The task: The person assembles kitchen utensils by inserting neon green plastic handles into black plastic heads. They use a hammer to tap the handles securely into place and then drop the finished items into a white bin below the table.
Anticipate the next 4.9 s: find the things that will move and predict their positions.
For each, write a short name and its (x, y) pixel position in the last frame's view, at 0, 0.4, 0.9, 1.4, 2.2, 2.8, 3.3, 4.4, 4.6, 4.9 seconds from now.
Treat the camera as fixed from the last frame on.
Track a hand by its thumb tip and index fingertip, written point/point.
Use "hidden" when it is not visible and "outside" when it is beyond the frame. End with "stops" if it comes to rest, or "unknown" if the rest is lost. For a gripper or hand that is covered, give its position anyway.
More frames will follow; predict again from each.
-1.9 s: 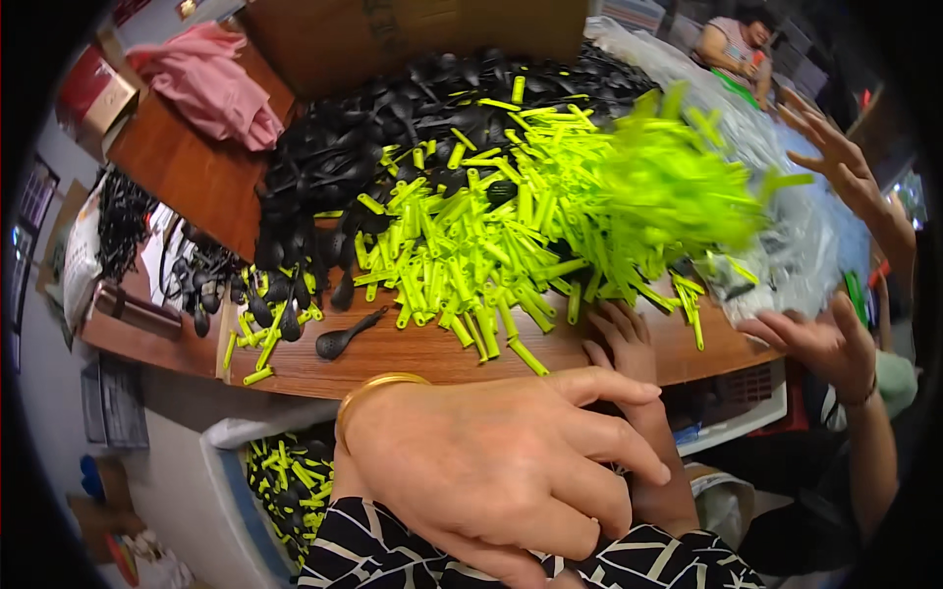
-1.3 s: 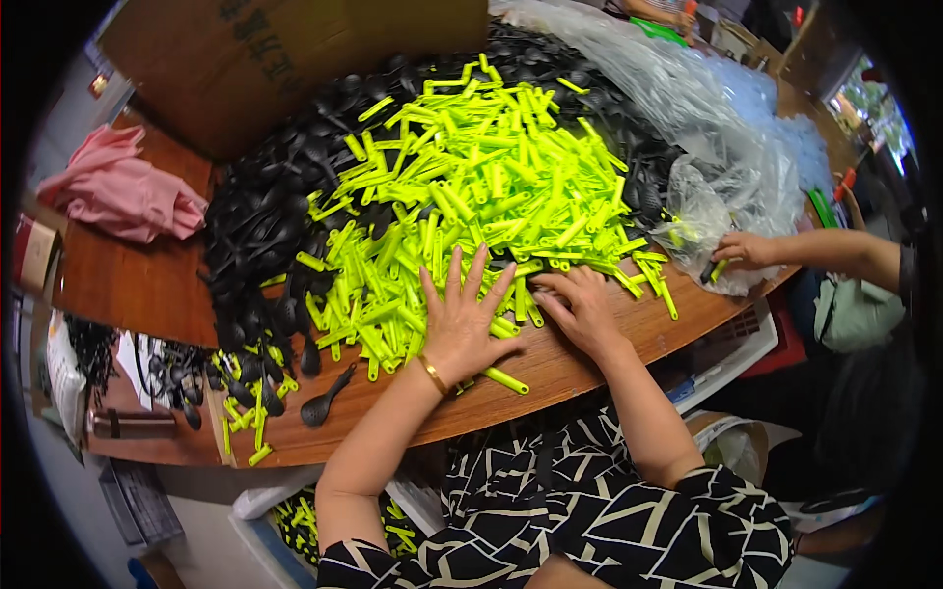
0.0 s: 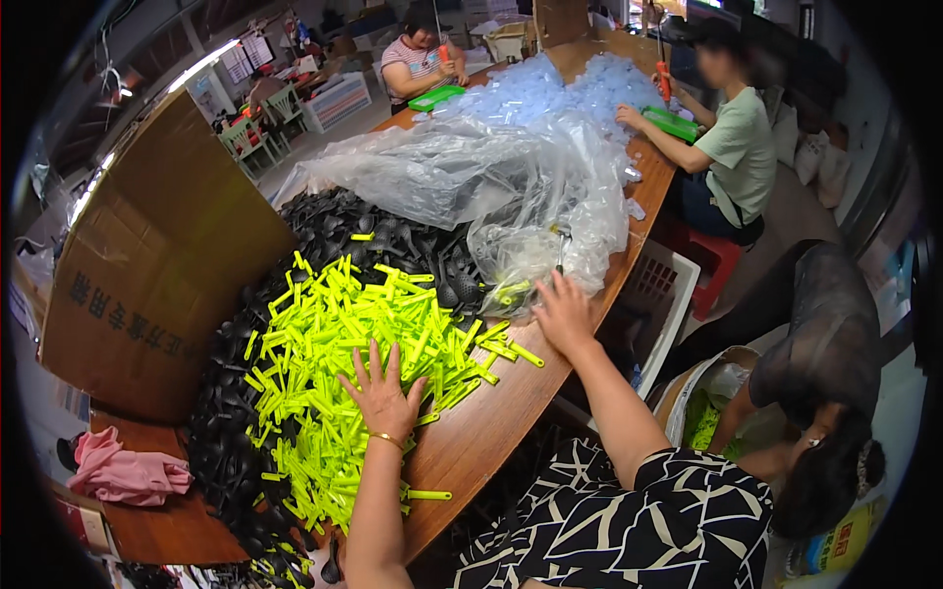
black plastic utensil head: hidden hidden hidden hidden hidden (314, 473) (427, 446) (459, 450) (455, 459) (461, 475)
neon green handle half: hidden hidden hidden hidden hidden hidden hidden (469, 420) (471, 420) (476, 441)
left hand: (424, 381)/(395, 348) (421, 382)/(399, 352) (224, 447)/(199, 448) (218, 388)/(201, 385) (263, 436)/(238, 424) (342, 474)/(324, 460) (434, 444)/(420, 431) (467, 452)/(461, 429) (465, 453)/(455, 430) (473, 462)/(470, 443)
right hand: (539, 306)/(543, 281) (525, 308)/(523, 284) (412, 497)/(382, 477) (410, 516)/(383, 484) (399, 506)/(367, 475) (420, 355)/(409, 340) (397, 377)/(387, 365) (476, 419)/(462, 411) (487, 417)/(476, 408) (491, 432)/(475, 426)

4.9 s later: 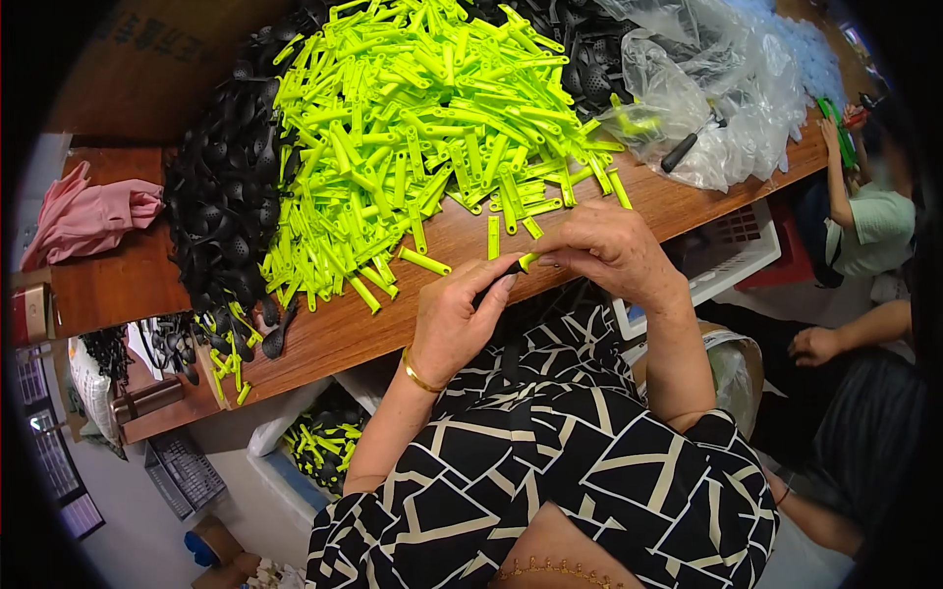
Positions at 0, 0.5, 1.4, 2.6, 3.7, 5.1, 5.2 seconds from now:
black plastic utensil head: (485, 292) (492, 295) (453, 325) (474, 302) (498, 355) (491, 363) (495, 366)
neon green handle half: (529, 261) (525, 271) (443, 241) (494, 262) (528, 308) (491, 305) (499, 311)
neon green handle half: hidden hidden (488, 258) (497, 259) (533, 302) (494, 302) (505, 311)
left hand: (508, 283)/(517, 258) (503, 292)/(510, 268) (448, 275)/(458, 266) (493, 289)/(497, 283) (506, 345)/(523, 331) (483, 336)/(507, 329) (485, 346)/(506, 337)
right hand: (554, 261)/(542, 245) (539, 272)/(525, 251) (507, 254)/(487, 248) (495, 264)/(498, 228) (527, 316)/(519, 289) (490, 325)/(471, 299) (502, 333)/(473, 295)

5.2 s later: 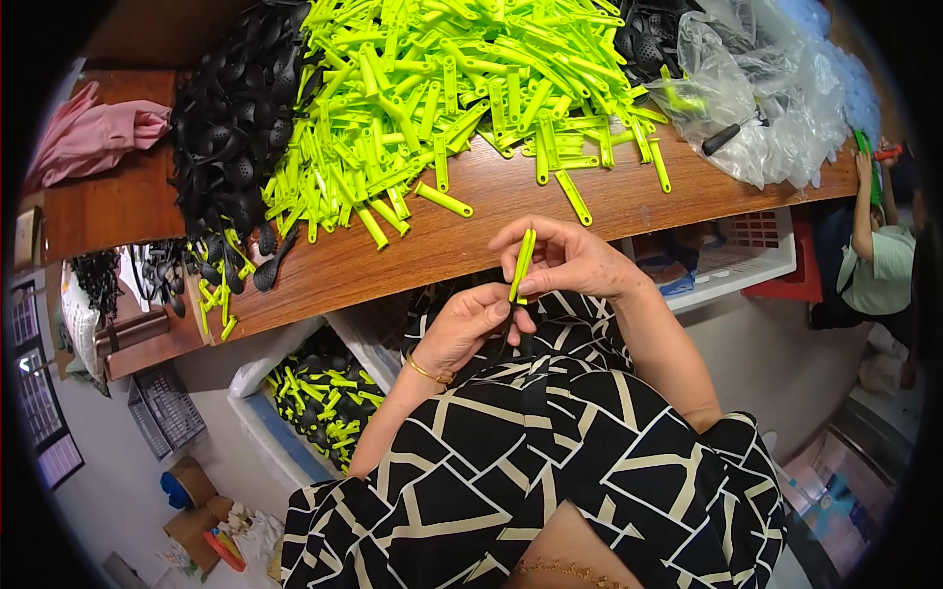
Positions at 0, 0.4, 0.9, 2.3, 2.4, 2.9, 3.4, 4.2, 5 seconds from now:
small hammer with black grip: (731, 133) (731, 133) (731, 133) (759, 151) (771, 158) (539, 264) (531, 269) (708, 172) (671, 99)
black plastic utensil head: (505, 324) (498, 311) (481, 280) (495, 281) (487, 277) (469, 304) (472, 304) (430, 328) hidden
neon green handle half: (519, 265) (495, 243) (515, 234) (512, 194) (504, 198) (474, 247) (478, 243) (424, 278) hidden
neon green handle half: (525, 265) (501, 241) (522, 239) (514, 191) (512, 201) (474, 245) (479, 239) (424, 275) hidden
left hand: (498, 301)/(521, 295) (501, 279)/(507, 266) (499, 269)/(508, 255) (505, 231)/(511, 208) (497, 236)/(501, 210) (478, 284)/(483, 284) (482, 279)/(490, 279) (422, 304)/(433, 298) (300, 232)/(277, 211)
right hand: (520, 288)/(493, 243) (494, 270)/(482, 201) (513, 256)/(500, 196) (759, 150)/(770, 136) (760, 172)/(773, 146) (572, 287)/(559, 251) (572, 290)/(552, 265) (710, 188)/(710, 164) (664, 140)/(667, 115)

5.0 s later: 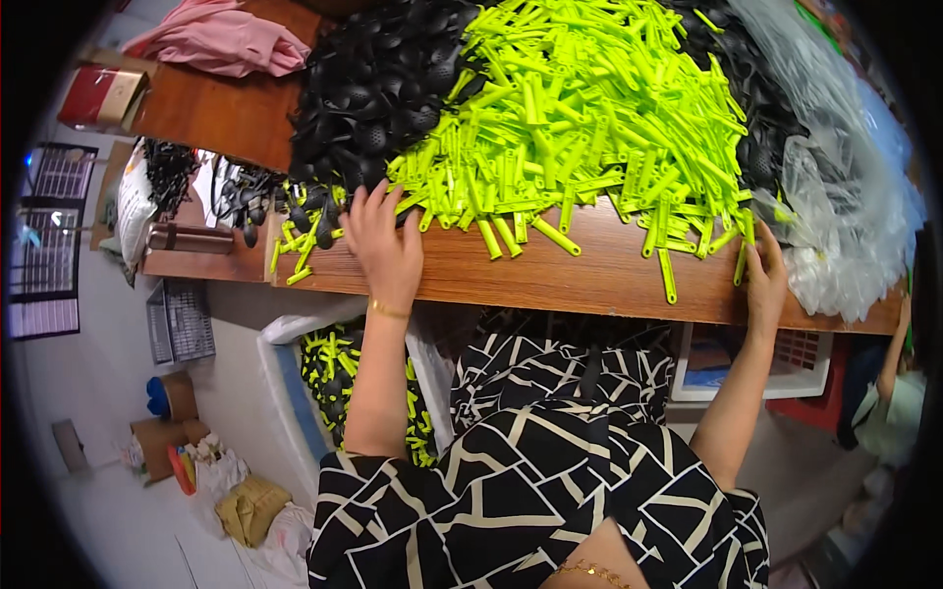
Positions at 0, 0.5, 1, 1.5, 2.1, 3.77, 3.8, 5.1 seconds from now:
small hammer with black grip: (765, 211) (770, 243) (770, 243) (770, 243) (770, 243) (770, 243) (770, 243) (794, 346)
black plastic utensil head: hidden (389, 227) (553, 264) (582, 324) (579, 353) (585, 337) (587, 338) (568, 365)
neon green handle half: (667, 275) (680, 278) (662, 275) (631, 281) (616, 312) (627, 316) (629, 319) (597, 293)
neon green handle half: hidden hidden hidden hidden (676, 289) (630, 321) (631, 323) (599, 292)
left hand: (411, 216)/(397, 188) (391, 234)/(389, 216) (550, 279)/(561, 254) (595, 319)/(608, 302) (591, 340)/(602, 336) (599, 334)/(605, 328) (599, 337)/(605, 331) (586, 323)/(597, 335)
right hand: (748, 245)/(756, 223) (669, 274)/(679, 269) (648, 279)/(651, 262) (618, 293)/(618, 275) (605, 328)/(605, 290) (627, 327)/(644, 300) (628, 327)/(646, 300) (746, 363)/(768, 330)

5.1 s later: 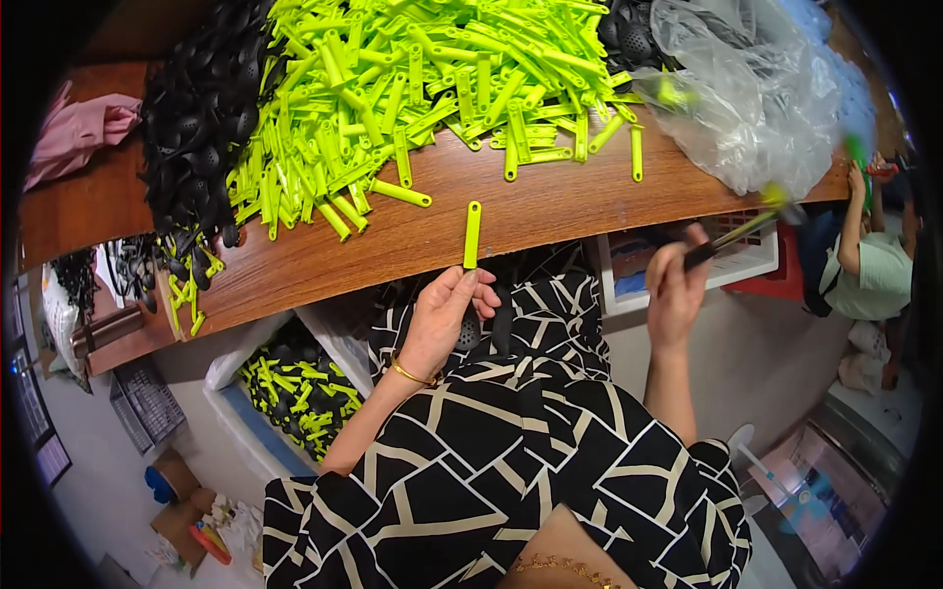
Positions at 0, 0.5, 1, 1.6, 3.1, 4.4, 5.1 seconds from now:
small hammer with black grip: (729, 239) (548, 255) (569, 211) (526, 247) (674, 119) stops
black plastic utensil head: (467, 321) (463, 325) (462, 304) (455, 297) hidden hidden hidden
black plastic utensil head: hidden hidden hidden hidden (216, 194) (258, 165) (482, 216)
neon green handle half: hidden hidden hidden hidden (637, 142) (637, 146) (496, 203)
left hand: (471, 271)/(490, 278) (470, 277)/(485, 279) (465, 280)/(480, 270) (460, 269)/(473, 269) (229, 189)/(211, 174) (263, 162)/(256, 151) (478, 222)/(494, 208)
right hand: (673, 267)/(693, 224) (597, 282)/(590, 253) (611, 248)/(606, 228) (581, 277)/(575, 244) (640, 149)/(644, 131) (642, 150)/(644, 142) (524, 212)/(506, 191)

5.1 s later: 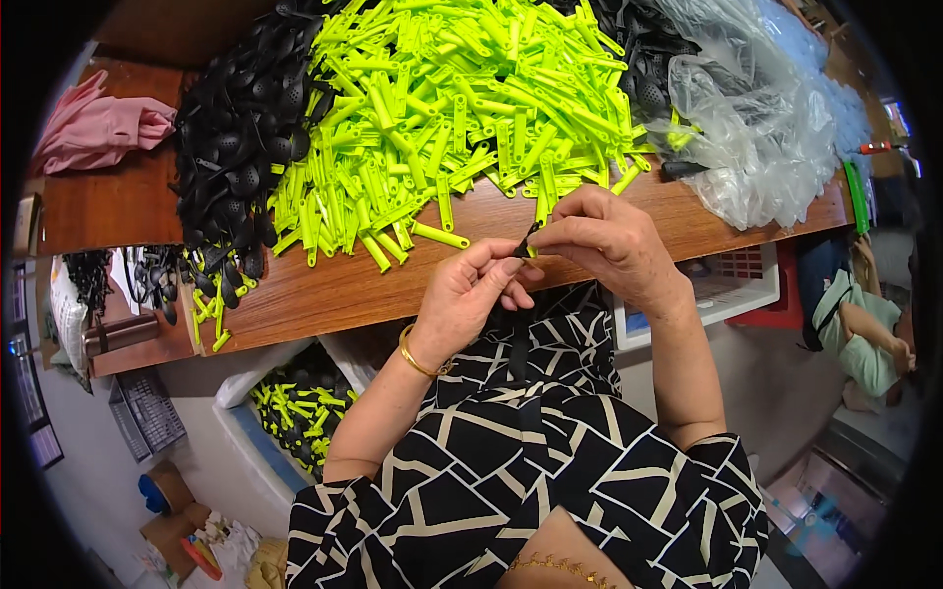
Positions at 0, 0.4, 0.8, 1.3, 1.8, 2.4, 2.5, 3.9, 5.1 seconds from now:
black plastic utensil head: (516, 258) (509, 287) (499, 340) (498, 346) (496, 325) (506, 313) (509, 321) (496, 302) (482, 354)
neon green handle half: (532, 247) (528, 267) (526, 323) (515, 265) (506, 243) (509, 223) (516, 228) (510, 278) (471, 278)
neon green handle half: hidden hidden hidden hidden (566, 201) (519, 259) (525, 260) (513, 275) (473, 276)
left hand: (513, 263)/(526, 251) (521, 280)/(531, 274) (519, 320)/(539, 317) (514, 300)/(520, 293) (506, 278)/(516, 267) (514, 268)/(522, 253) (519, 271)/(527, 257) (510, 289)/(516, 281) (475, 302)/(492, 310)
right hand: (555, 255)/(541, 237) (550, 265)/(538, 247) (542, 314)/(520, 305) (599, 209)/(602, 187) (588, 214)/(594, 207) (535, 268)/(538, 254) (529, 260)/(529, 251) (524, 271)/(527, 259) (671, 165)/(667, 159)

